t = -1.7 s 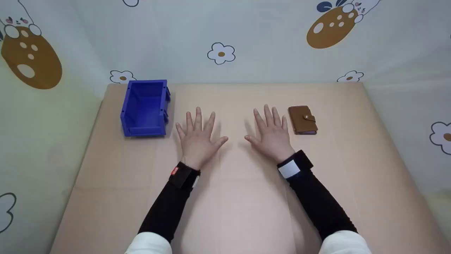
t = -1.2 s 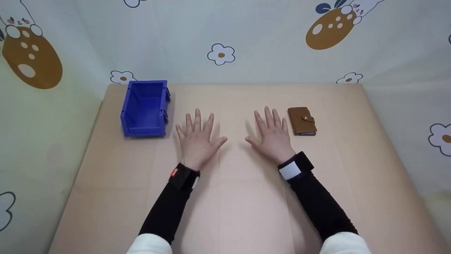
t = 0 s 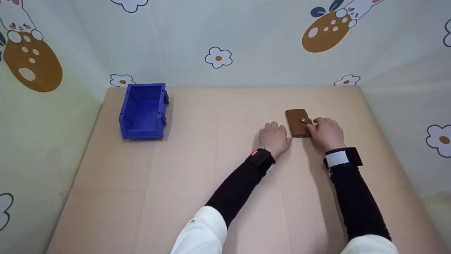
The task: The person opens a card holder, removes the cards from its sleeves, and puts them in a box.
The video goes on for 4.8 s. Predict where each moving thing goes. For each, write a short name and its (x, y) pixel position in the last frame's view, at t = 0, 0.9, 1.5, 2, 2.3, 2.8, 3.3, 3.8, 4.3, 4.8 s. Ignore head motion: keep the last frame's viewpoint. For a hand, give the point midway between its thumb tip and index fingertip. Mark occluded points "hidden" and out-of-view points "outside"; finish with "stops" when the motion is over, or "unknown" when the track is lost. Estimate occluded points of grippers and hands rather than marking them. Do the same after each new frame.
brown leather card holder: (299, 123) (298, 124) (286, 118) (259, 117) (245, 123) (237, 129) stops
left hand: (283, 137) (287, 135) (274, 129) (248, 129) (233, 135) (225, 139) stops
right hand: (309, 125) (306, 132) (293, 124) (267, 125) (252, 131) (244, 137) (244, 139) (244, 140) (246, 138) (244, 128)

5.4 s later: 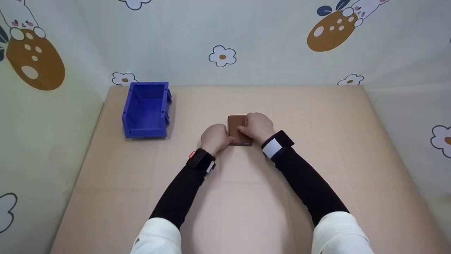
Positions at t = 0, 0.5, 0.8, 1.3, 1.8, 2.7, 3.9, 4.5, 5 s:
right hand: (241, 131) (243, 129) (243, 128) (243, 128) (243, 128) (256, 126) (266, 133) stops

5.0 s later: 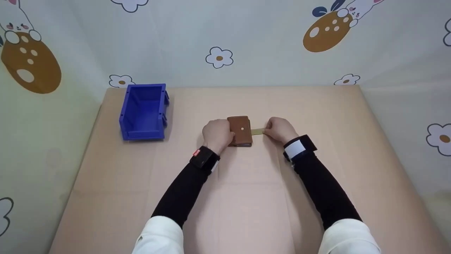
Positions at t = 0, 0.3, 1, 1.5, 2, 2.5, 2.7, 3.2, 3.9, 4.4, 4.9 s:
brown leather card holder: (240, 131) (239, 131) (239, 130) (239, 129) (239, 129) (239, 130) (239, 130) (237, 131) (233, 131) (231, 132) (229, 131)
left hand: (228, 137) (241, 137) (246, 139) (246, 139) (243, 137) (237, 135) (232, 135) (218, 136) (206, 142) (203, 145) (200, 146)

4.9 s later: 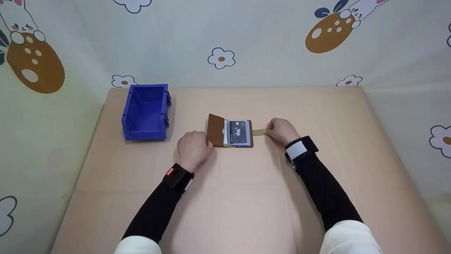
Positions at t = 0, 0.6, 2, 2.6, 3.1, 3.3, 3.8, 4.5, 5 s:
left hand: (201, 147) (200, 146) (200, 143) (200, 143) (200, 143) (201, 143) (201, 143) (215, 137) (221, 135)
right hand: (265, 133) (265, 133) (264, 132) (249, 128) (244, 130) stops

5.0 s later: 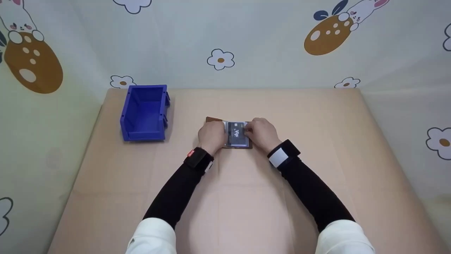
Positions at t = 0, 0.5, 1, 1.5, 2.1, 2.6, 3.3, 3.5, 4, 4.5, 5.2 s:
black VIP card: (237, 133) (237, 133) (237, 133) (237, 133) (236, 133) (234, 133) (228, 133) (227, 133) (225, 132) (223, 128) (225, 121)
left hand: (220, 136) (220, 137) (223, 138) (224, 138) (224, 136) (222, 136) (216, 138) (214, 137) (210, 136) (208, 134) (209, 128)

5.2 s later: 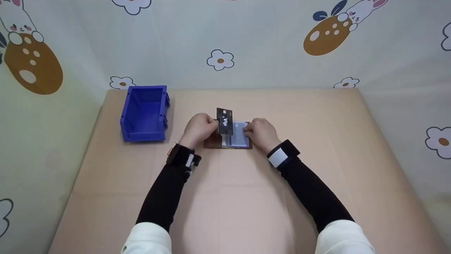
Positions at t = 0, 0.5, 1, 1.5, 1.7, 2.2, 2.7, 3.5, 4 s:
black VIP card: (225, 121) (224, 115) (199, 105) (168, 105) (157, 106) (141, 107) (148, 114) (148, 122) (148, 122)
left hand: (209, 128) (208, 123) (183, 113) (154, 114) (144, 114) (129, 115) (134, 121) (130, 119) (140, 117)

